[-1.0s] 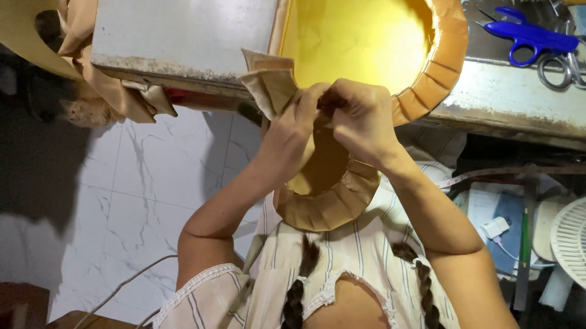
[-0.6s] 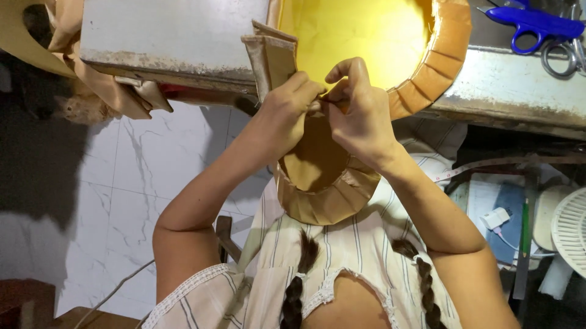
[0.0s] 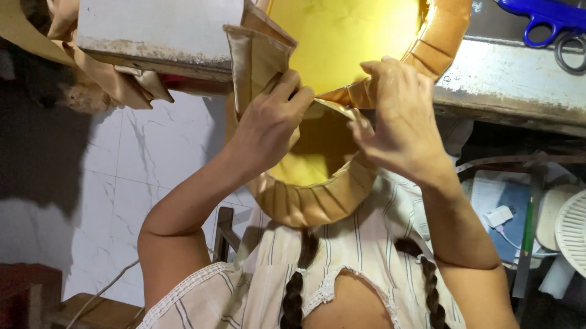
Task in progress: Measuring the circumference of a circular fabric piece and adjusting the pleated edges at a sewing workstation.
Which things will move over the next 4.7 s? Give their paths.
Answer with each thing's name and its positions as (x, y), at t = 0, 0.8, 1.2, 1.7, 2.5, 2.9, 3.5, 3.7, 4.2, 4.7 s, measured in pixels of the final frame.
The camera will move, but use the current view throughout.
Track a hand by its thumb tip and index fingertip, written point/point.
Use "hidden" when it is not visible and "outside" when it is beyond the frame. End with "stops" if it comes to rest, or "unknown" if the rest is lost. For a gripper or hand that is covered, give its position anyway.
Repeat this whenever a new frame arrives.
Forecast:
gold satin pleated fabric piece with yellow lining: (328, 103) (332, 87) (331, 82) (350, 74) (349, 76) (350, 78) (355, 83) (357, 87) (367, 96) (319, 88)
left hand: (273, 110)/(295, 109) (279, 106)/(296, 98) (289, 79)/(300, 83) (320, 87)/(331, 86) (330, 66)/(346, 74) (324, 71)/(344, 75) (315, 90)/(330, 87) (314, 91)/(329, 90) (331, 83)/(335, 97) (282, 77)/(283, 93)
right hand: (358, 120)/(366, 69) (365, 92)/(366, 90) (359, 86)/(363, 87) (355, 82)/(364, 64) (343, 137)/(335, 135) (335, 161)/(325, 141) (404, 133)/(430, 120) (417, 118)/(445, 120) (421, 98)/(394, 62) (373, 102)/(377, 94)

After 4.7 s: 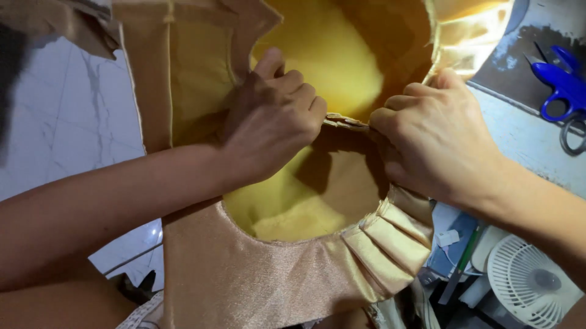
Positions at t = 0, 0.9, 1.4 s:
gold satin pleated fabric piece with yellow lining: (337, 121) (347, 121) (359, 123)
left hand: (298, 97)/(295, 117) (315, 108)/(323, 118) (367, 124)/(377, 119)
right hand: (391, 149)/(397, 142) (383, 148)/(393, 145) (446, 165)/(409, 151)

